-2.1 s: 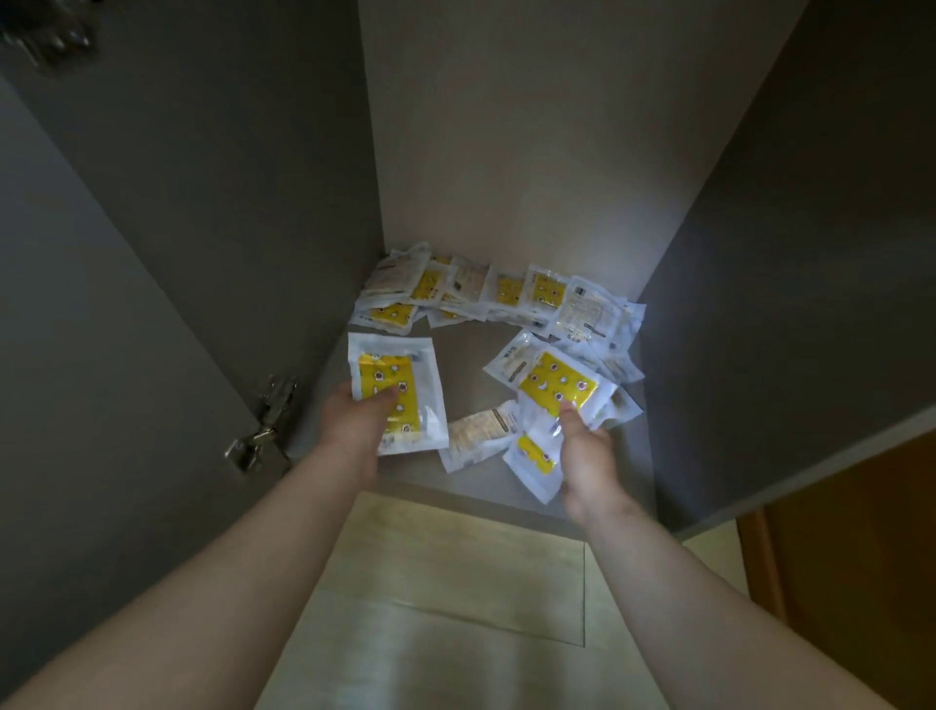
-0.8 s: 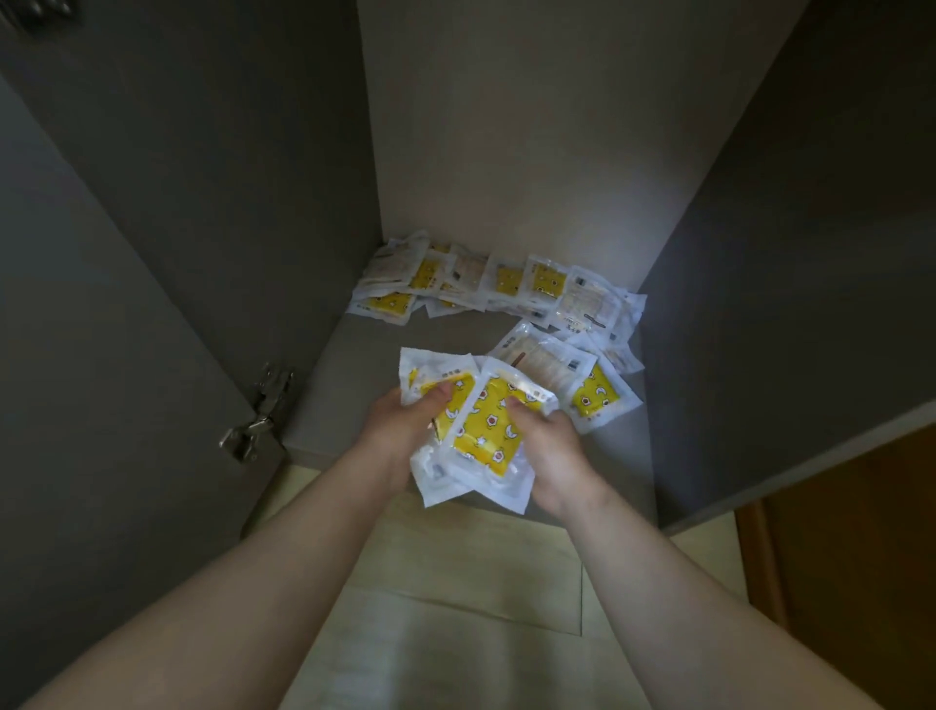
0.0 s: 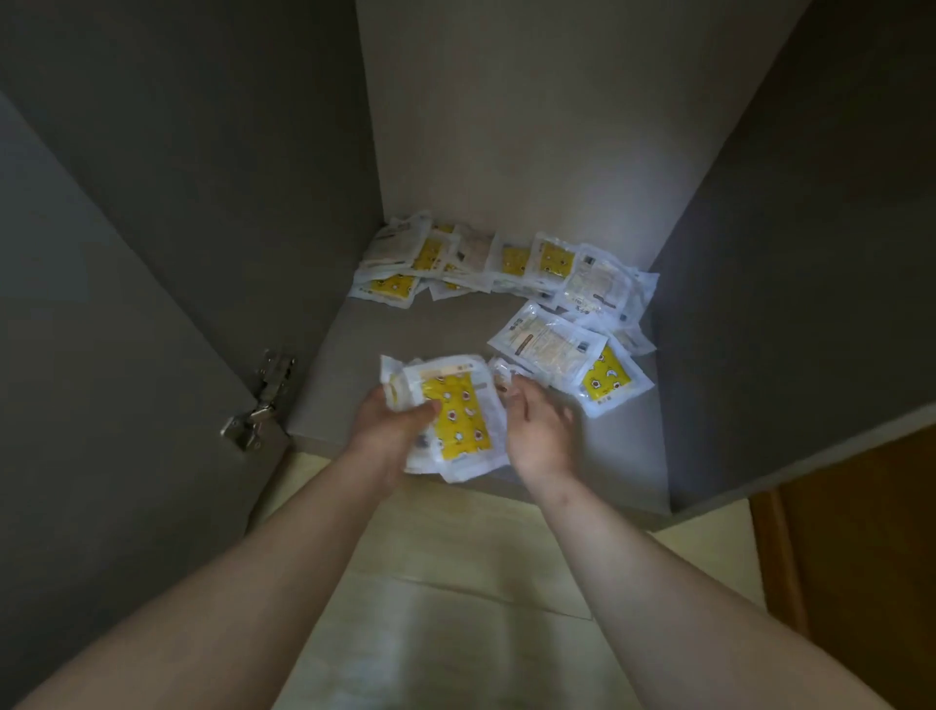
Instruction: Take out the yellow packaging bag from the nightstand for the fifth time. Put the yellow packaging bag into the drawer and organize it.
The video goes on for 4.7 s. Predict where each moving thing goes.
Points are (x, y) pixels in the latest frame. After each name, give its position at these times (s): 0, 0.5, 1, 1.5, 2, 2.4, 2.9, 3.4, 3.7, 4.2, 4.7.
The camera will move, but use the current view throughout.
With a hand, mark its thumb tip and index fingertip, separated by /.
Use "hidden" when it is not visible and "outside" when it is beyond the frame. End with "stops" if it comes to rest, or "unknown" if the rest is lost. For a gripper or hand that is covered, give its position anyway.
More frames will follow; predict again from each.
bunch of yellow and white packets: (450, 414) (425, 421) (464, 412) (474, 460) hidden hidden hidden hidden hidden hidden hidden
left hand: (439, 406)/(429, 377) (400, 408)/(382, 392) (417, 423)/(414, 399) (444, 448)/(454, 426) unknown
right hand: (514, 385)/(511, 370) (467, 483)/(480, 420) (513, 355)/(516, 357) (490, 448)/(501, 442) unknown

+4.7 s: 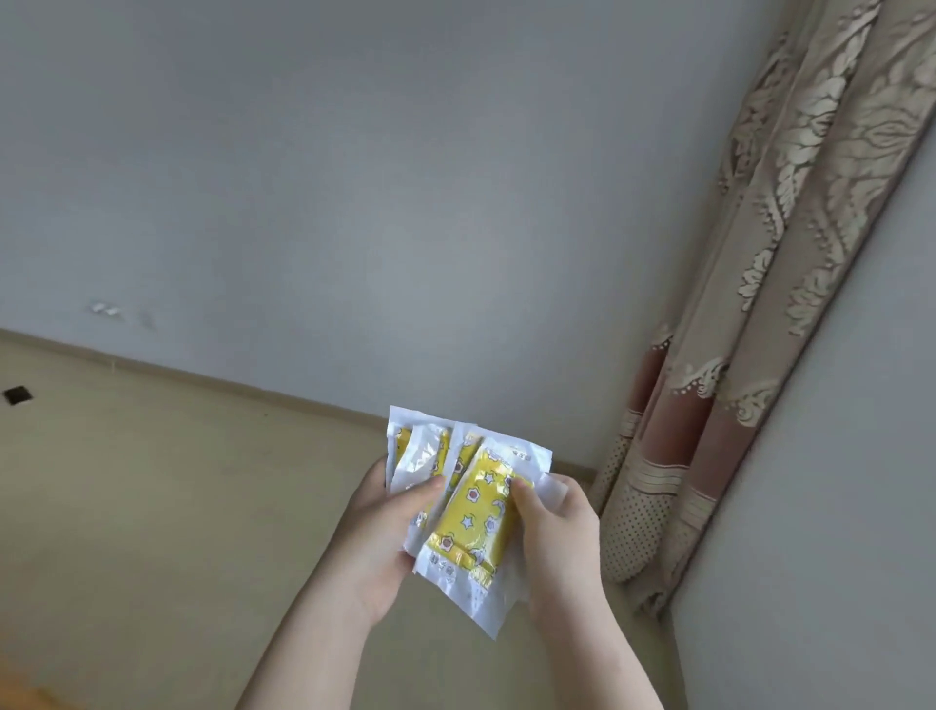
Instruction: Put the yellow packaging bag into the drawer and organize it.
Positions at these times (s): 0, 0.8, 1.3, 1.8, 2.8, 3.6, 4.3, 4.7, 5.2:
bunch of yellow and white packets: (465, 505) (337, 334) (155, 281) (50, 236) outside outside outside hidden hidden
left hand: (448, 476)/(449, 442) (323, 327)/(316, 320) (143, 276)/(127, 269) (45, 227)/(30, 225) outside outside outside unknown
right hand: (514, 477)/(517, 478) (353, 310)/(356, 312) (172, 257)/(175, 259) (50, 216)/(56, 220) outside outside outside unknown

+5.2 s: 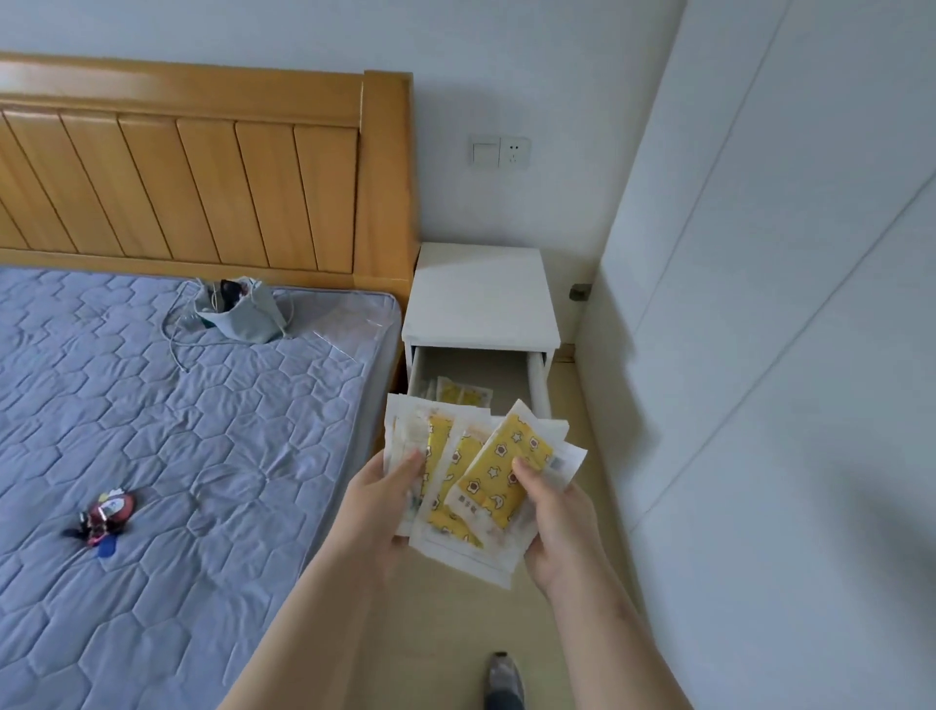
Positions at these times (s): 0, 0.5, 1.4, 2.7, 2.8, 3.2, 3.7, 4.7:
bunch of yellow and white packets: (475, 480) (477, 317) (478, 371) (492, 399) (492, 400) (485, 396) stops
left hand: (424, 450)/(437, 443) (444, 300)/(460, 300) (468, 362)/(467, 363) (478, 389)/(472, 391) (476, 389)/(473, 388) (476, 406)/(470, 379) (467, 400)/(468, 382) (472, 397)/(472, 378)
right hand: (503, 462)/(502, 452) (490, 303)/(485, 301) (487, 367)/(483, 362) (502, 395)/(503, 392) (505, 398)/(504, 395) (484, 392)/(496, 393) (497, 394)/(496, 394) (495, 395)/(490, 395)

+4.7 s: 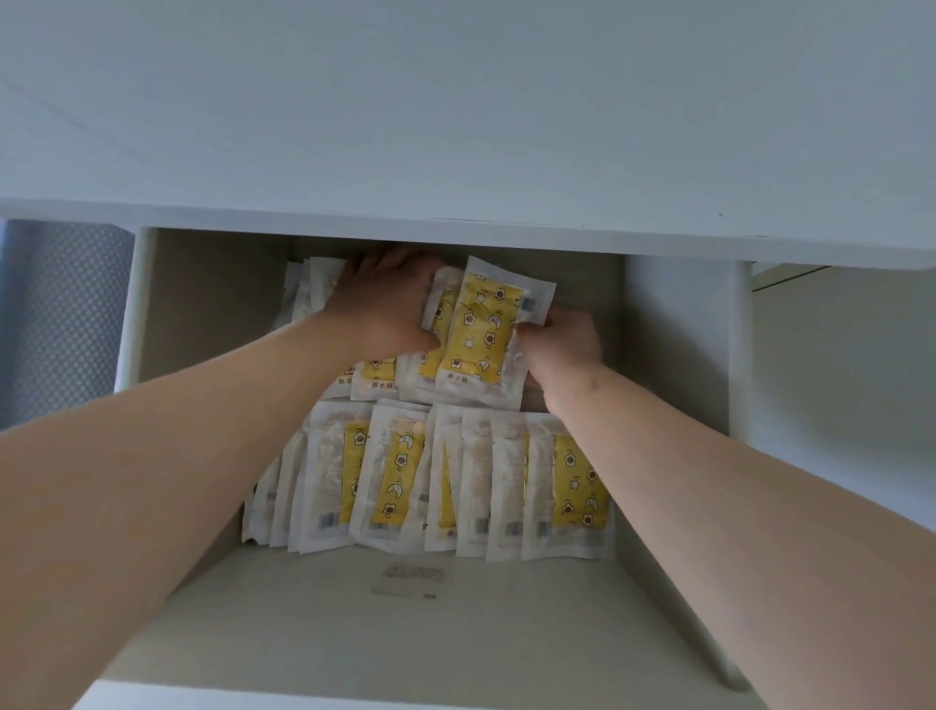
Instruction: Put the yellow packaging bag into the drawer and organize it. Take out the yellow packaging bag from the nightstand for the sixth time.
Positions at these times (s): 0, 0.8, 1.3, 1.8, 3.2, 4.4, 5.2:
left hand: (441, 341)/(448, 258) (457, 375)/(456, 253) (463, 369)/(443, 275) (440, 360)/(426, 285) unknown
right hand: (516, 328)/(500, 329) (537, 335)/(526, 328) (495, 348)/(544, 319) (504, 345)/(550, 304) unknown

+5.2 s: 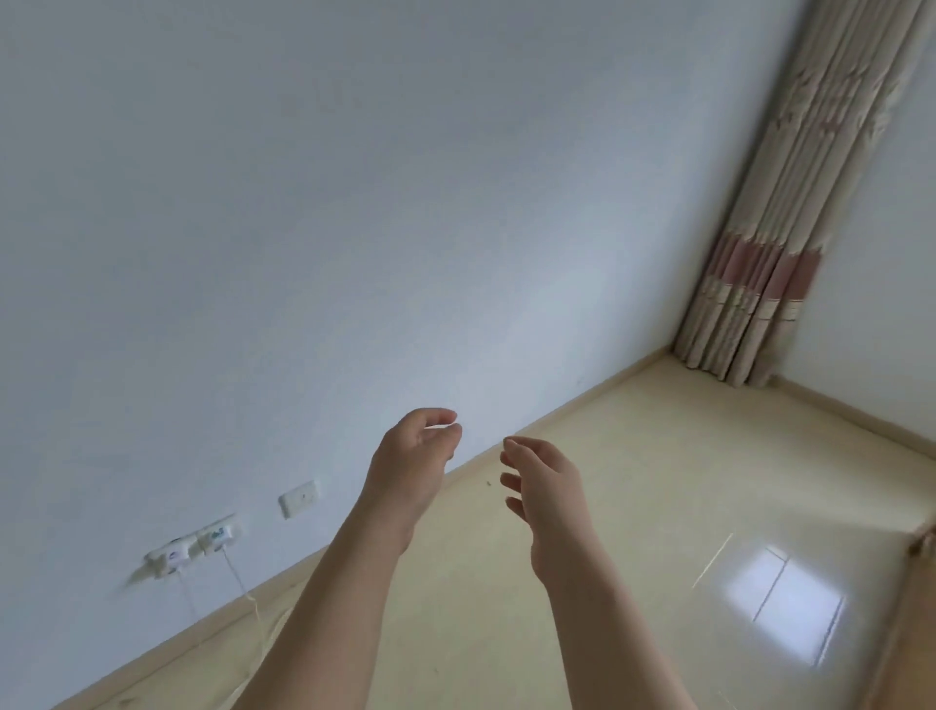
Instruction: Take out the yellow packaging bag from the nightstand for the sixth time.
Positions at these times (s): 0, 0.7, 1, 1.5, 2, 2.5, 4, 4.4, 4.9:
left hand: (459, 412)/(465, 401) (704, 283)/(710, 281) (741, 261)/(746, 260) (824, 245)/(830, 242) outside outside outside outside unknown
right hand: (512, 435)/(508, 432) (733, 306)/(731, 303) (765, 281)/(763, 279) (846, 258)/(846, 254) outside outside outside outside unknown

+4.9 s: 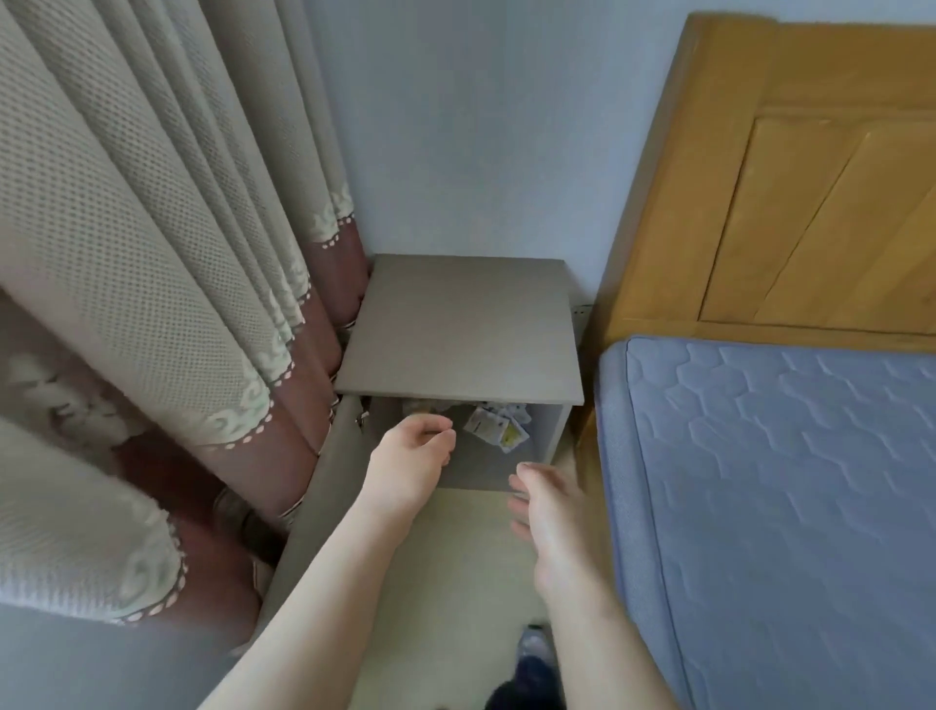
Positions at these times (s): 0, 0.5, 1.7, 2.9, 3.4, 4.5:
bunch of yellow and white packets: (496, 427) (496, 427) (496, 427) (467, 452) (466, 443) (464, 459)
left hand: (449, 427)/(456, 418) (459, 422)/(462, 418) (450, 465)/(439, 441) (434, 486)/(441, 470) (433, 434)/(434, 433) (466, 488)/(462, 452)
right hand: (520, 467)/(515, 463) (486, 427)/(488, 427) (479, 412)/(496, 392) (477, 480)/(474, 446) (487, 437)/(484, 439) (474, 435)/(472, 421)

